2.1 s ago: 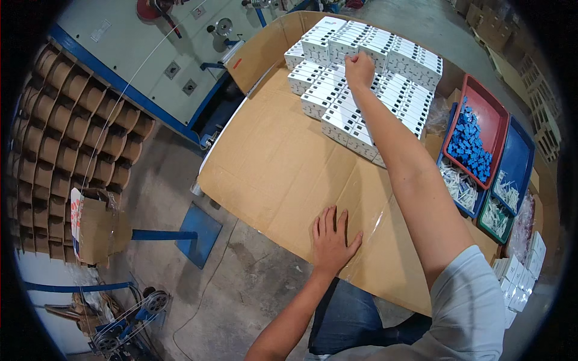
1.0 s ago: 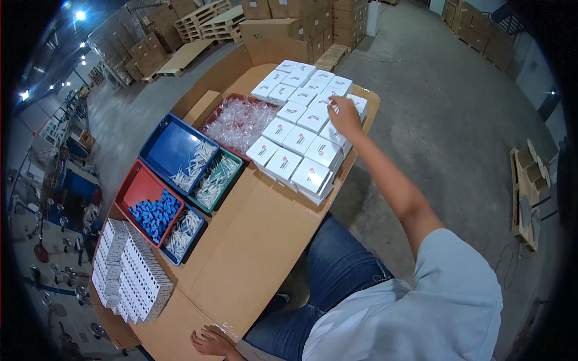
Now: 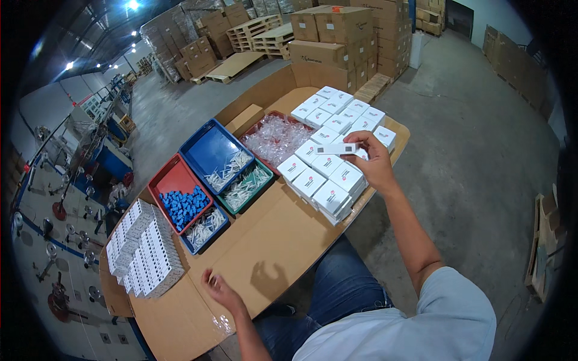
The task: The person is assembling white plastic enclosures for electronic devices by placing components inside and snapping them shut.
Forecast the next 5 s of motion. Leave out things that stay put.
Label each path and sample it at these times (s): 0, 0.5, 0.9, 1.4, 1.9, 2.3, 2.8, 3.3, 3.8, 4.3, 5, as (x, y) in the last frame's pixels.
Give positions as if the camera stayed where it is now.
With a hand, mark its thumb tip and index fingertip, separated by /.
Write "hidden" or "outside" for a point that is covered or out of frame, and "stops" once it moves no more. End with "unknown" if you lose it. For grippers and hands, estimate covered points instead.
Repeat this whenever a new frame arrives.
white plastic enclosure base: (337, 150) (251, 279) (252, 292) (251, 290) (248, 285) (251, 287) (255, 293) (254, 294) (238, 296) (238, 282) (238, 279)
white square enclosure lid: (337, 144) (256, 271) (260, 284) (260, 284) (256, 280) (261, 282) (264, 283) (264, 285) (265, 249) (267, 256) (268, 248)
left hand: (217, 275)/(206, 269) (249, 275)/(242, 254) (245, 281)/(262, 267) (251, 280)/(264, 269) (253, 281)/(238, 269) (244, 283)/(262, 270) (250, 286)/(262, 275) (252, 289)/(264, 278) (230, 297)/(236, 284) (251, 279)/(223, 286) (257, 284)/(226, 282)
right hand: (343, 157)/(349, 139) (281, 269)/(282, 257) (268, 304)/(245, 275) (266, 302)/(249, 274) (260, 290)/(244, 264) (267, 300)/(247, 279) (265, 293)/(251, 279) (268, 302)/(250, 285) (267, 250)/(261, 233) (282, 261)/(274, 246) (278, 183)/(274, 181)

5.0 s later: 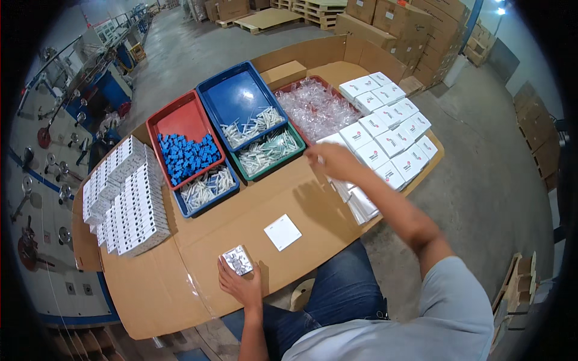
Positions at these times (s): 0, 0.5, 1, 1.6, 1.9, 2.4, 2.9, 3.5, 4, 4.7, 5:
small clear zip bag: hidden hidden (325, 111) (268, 252) (262, 266) (261, 272) (262, 275) (254, 276) (253, 280) (262, 285) (268, 287)
left hand: (254, 267)/(220, 259) (255, 268)/(223, 262) (254, 272)/(225, 266) (264, 262)/(267, 256) (262, 271)/(264, 266) (267, 276)/(265, 273) (266, 280)/(262, 280) (252, 274)/(257, 270) (245, 281)/(249, 275) (269, 289)/(258, 272) (274, 289)/(266, 278)
right hand: (313, 161)/(308, 157) (332, 107)/(328, 107) (324, 110)/(326, 107) (279, 248)/(278, 241) (272, 276)/(266, 268) (273, 273)/(268, 270) (267, 270)/(264, 264) (268, 274)/(261, 267) (263, 278)/(261, 272) (269, 281)/(265, 279) (276, 283)/(273, 279)

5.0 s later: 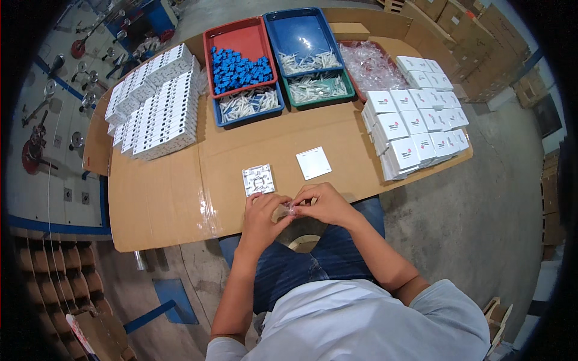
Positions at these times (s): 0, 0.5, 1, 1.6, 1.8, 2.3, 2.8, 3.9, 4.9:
small clear zip bag: (286, 211) (256, 206) (238, 199) (240, 202) (240, 202) (243, 201) (245, 201) (243, 197) (240, 201)
left hand: (292, 215)/(288, 201) (266, 205)/(254, 197) (246, 195)/(234, 190) stops
right hand: (295, 210)/(293, 205) (328, 101)/(327, 99) (335, 88)/(332, 86) (326, 88)/(324, 88) (325, 87)/(324, 85) (246, 120)/(239, 119) (252, 114)/(247, 115) (247, 168)/(247, 165) (335, 62)/(334, 62)

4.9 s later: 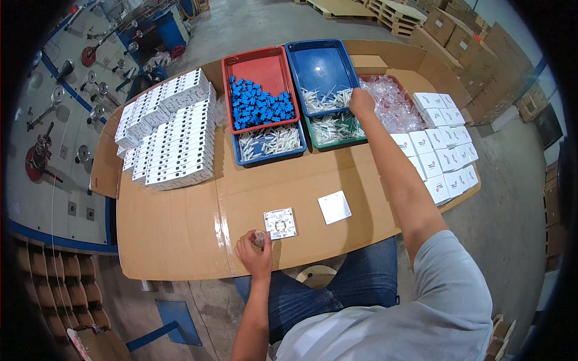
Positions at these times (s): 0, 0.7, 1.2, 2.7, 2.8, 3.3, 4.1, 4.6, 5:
white plastic wall plug: hidden (352, 90) (282, 205) hidden hidden hidden hidden hidden hidden
small metal screw: hidden hidden hidden (268, 159) (269, 191) (265, 226) hidden hidden hidden
white plastic wall plug: hidden hidden hidden hidden hidden hidden hidden (284, 192) (269, 230)
right hand: (353, 97)/(353, 97) (351, 91)/(353, 89) (281, 208)/(280, 205) (268, 159)/(268, 157) (269, 187)/(267, 186) (268, 225)/(269, 224) (318, 106)/(318, 105) (291, 197)/(293, 195) (275, 233)/(277, 226)

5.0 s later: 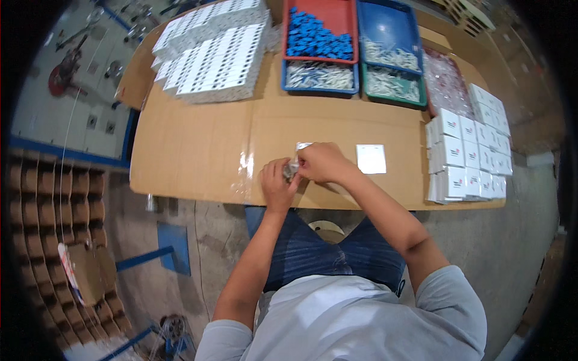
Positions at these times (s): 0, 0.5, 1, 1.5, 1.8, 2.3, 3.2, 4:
small clear zip bag: (291, 169) (282, 170) (281, 171) (290, 172) (308, 183) (317, 191) (315, 184) (313, 184)
small metal screw: hidden hidden hidden (358, 146) (319, 173) hidden hidden hidden
left hand: (298, 172)/(287, 160) (294, 168)/(280, 160) (291, 169)/(277, 162) (301, 170)/(287, 160) (317, 184)/(301, 173) (325, 191)/(317, 181) (298, 176)/(311, 164) (306, 177)/(314, 168)
right hand: (301, 169)/(305, 164) (381, 89)/(383, 91) (399, 82)/(404, 84) (363, 145)/(364, 133) (326, 176)/(329, 168) (329, 189)/(331, 185) (329, 176)/(326, 169) (324, 186)/(325, 181)

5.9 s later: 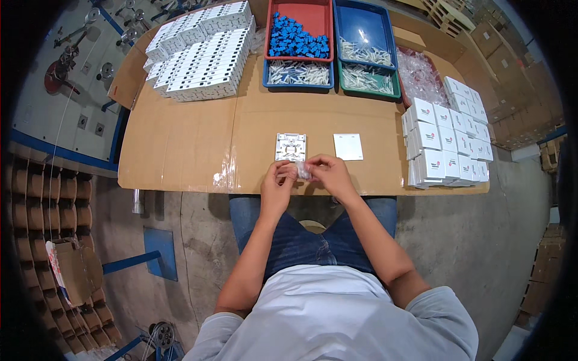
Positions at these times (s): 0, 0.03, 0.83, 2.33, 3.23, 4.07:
small clear zip bag: (302, 170) (302, 167) (290, 150) (284, 148) (287, 151) (290, 153)
left hand: (297, 172)/(291, 164) (296, 171)/(290, 163) (283, 150)/(286, 144) (277, 153)/(278, 147) (285, 165)/(275, 135) (289, 168)/(273, 138)
right hand: (307, 166)/(305, 163) (307, 161)/(306, 159) (300, 152)/(302, 148) (291, 153)/(291, 149) (305, 151)/(301, 147) (336, 53)/(331, 49)

